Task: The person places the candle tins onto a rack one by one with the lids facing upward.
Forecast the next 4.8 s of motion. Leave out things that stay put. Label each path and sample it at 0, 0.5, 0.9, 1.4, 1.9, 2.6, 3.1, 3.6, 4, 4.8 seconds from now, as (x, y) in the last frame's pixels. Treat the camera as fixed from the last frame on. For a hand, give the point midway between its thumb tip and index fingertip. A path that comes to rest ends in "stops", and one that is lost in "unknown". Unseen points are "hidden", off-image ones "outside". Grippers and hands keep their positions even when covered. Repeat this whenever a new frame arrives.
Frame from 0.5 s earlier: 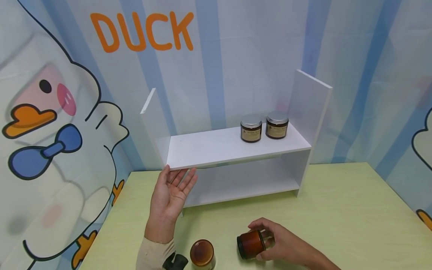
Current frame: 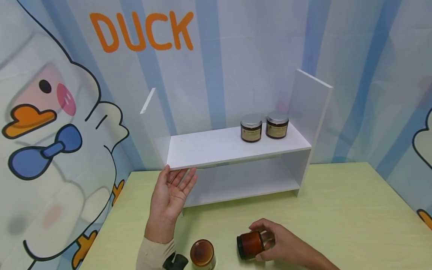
amber candle jar with black lid: (251, 245) (252, 244) (252, 243) (254, 241) (255, 239) stops

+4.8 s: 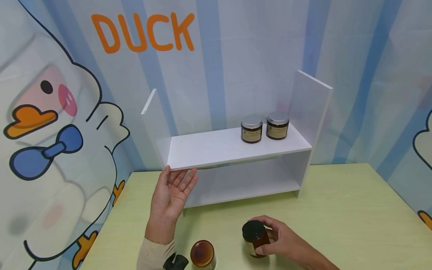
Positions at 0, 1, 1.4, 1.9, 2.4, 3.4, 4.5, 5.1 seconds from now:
amber candle jar with black lid: (257, 238) (255, 237) (256, 237) (254, 236) (255, 231) (252, 222) (249, 206) (248, 195)
right hand: (249, 225) (250, 223) (251, 223) (250, 223) (250, 219) (249, 210) (246, 195) (245, 187)

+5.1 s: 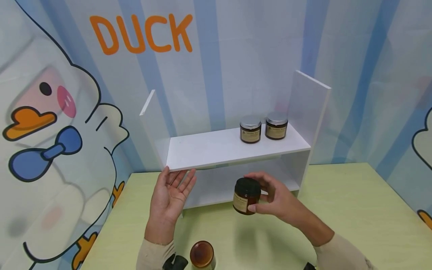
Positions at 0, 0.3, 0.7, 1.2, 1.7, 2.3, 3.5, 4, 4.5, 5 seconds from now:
amber candle jar with black lid: (247, 196) (247, 190) (246, 184) (246, 177) (244, 171) (243, 164) (240, 154) (236, 148) (235, 147) (234, 140)
right hand: (244, 187) (244, 182) (244, 176) (243, 169) (242, 163) (241, 158) (238, 148) (233, 144) (231, 143) (231, 137)

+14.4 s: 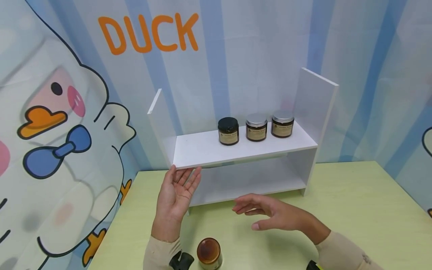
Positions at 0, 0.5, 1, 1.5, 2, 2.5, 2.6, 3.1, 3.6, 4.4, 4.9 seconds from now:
amber glass candle jar: (209, 254) (209, 254) (209, 254) (209, 254) (209, 254) (209, 254) (209, 254) (210, 252) (211, 251) (219, 250) (221, 250)
right hand: (241, 206) (235, 214) (231, 222) (225, 228) (218, 234) (213, 236) (212, 236) (209, 238) (210, 238) (215, 237) (217, 240)

